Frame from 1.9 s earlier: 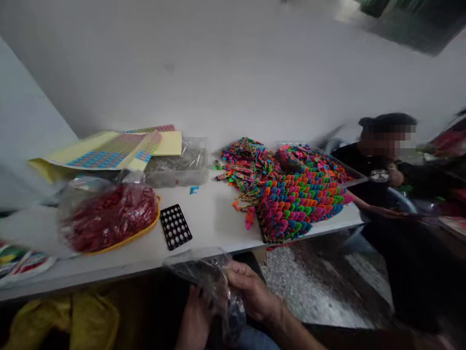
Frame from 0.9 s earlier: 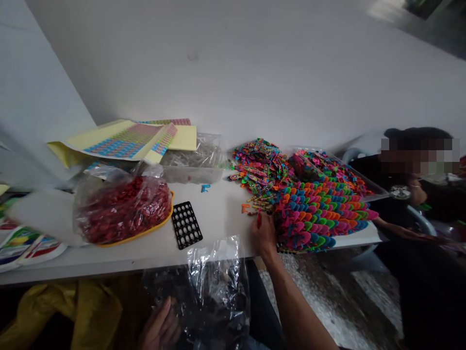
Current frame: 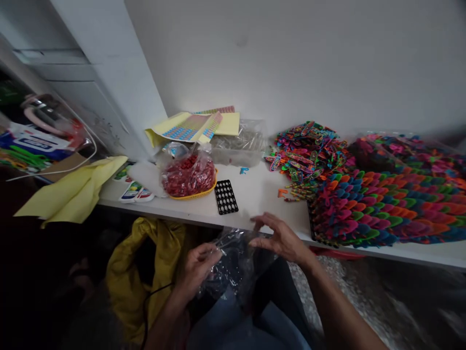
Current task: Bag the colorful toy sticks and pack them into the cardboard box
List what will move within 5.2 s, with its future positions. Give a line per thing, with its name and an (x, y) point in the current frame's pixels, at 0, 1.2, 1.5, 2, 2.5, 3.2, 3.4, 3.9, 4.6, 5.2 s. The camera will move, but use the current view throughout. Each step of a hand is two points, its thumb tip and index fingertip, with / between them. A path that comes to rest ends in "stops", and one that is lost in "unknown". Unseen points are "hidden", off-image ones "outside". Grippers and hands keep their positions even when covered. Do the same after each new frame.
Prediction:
clear plastic bag: (232, 264) (244, 276) (243, 272) (252, 283) (274, 281) (309, 326) (330, 298) (330, 297) (269, 280) (292, 333)
tray of colorful toy sticks: (342, 216) (342, 216) (342, 216) (342, 216) (342, 216) (342, 216) (342, 216) (345, 221) (267, 209) (266, 211)
left hand: (219, 253)/(217, 254) (231, 265)/(230, 280) (210, 254)/(209, 261) (223, 260)/(220, 265) (234, 277)/(233, 267) (292, 344)/(290, 302) (297, 243)/(286, 230) (357, 253)/(340, 226) (261, 241)/(252, 218) (240, 284)/(243, 274)
right hand: (252, 242)/(252, 225) (260, 265)/(260, 280) (287, 258)/(284, 271) (294, 266)/(294, 271) (323, 275)/(309, 271) (340, 293)/(334, 298) (363, 271)/(353, 269) (340, 260)/(330, 250) (278, 249)/(272, 247) (364, 318)/(344, 299)

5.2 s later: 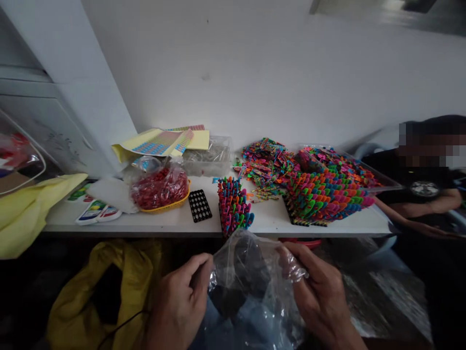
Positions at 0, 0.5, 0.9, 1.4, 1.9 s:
clear plastic bag: (248, 287) (366, 136) (278, 171) (255, 147) (237, 165)
left hand: (210, 265)/(213, 260) (282, 151)/(256, 125) (262, 154)/(260, 150) (243, 153)/(237, 155) (220, 181)/(223, 175)
right hand: (286, 259)/(277, 252) (367, 187)/(349, 177) (300, 176)/(294, 175) (270, 159)/(264, 167) (249, 180)/(244, 177)

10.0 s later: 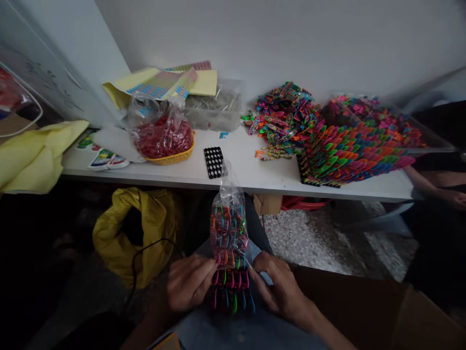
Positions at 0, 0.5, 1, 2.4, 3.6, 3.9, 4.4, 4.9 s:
clear plastic bag: (229, 222) (223, 222) (235, 213) (233, 209) (248, 211) (241, 204) (236, 205) (242, 198)
tray of colorful toy sticks: (232, 261) (227, 255) (238, 247) (234, 228) (249, 214) (241, 208) (237, 206) (239, 200)
left hand: (212, 268)/(220, 263) (207, 260)/(211, 258) (210, 236)/(218, 233) (212, 207)/(220, 200) (201, 199)/(205, 192) (197, 194)/(200, 183) (204, 189)/(207, 174) (220, 179)/(214, 155)
right hand: (255, 275)/(256, 280) (254, 264)/(255, 273) (267, 241)/(267, 245) (252, 208)/(247, 203) (299, 192)/(296, 200) (294, 187)/(291, 196) (288, 191)/(288, 163) (260, 202)/(255, 196)

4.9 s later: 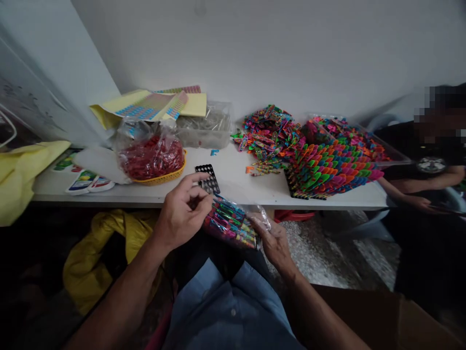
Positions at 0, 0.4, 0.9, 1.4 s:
left hand: (212, 204)/(205, 179) (226, 211)/(231, 205) (223, 210)/(231, 211) (236, 213)/(237, 222)
right hand: (253, 222)/(247, 215) (264, 214)/(252, 215) (266, 207)/(256, 219) (228, 246)/(232, 197)

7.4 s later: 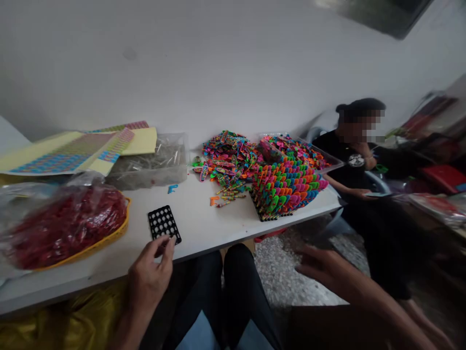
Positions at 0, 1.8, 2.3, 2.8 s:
left hand: (173, 242)/(169, 237) outside outside unknown

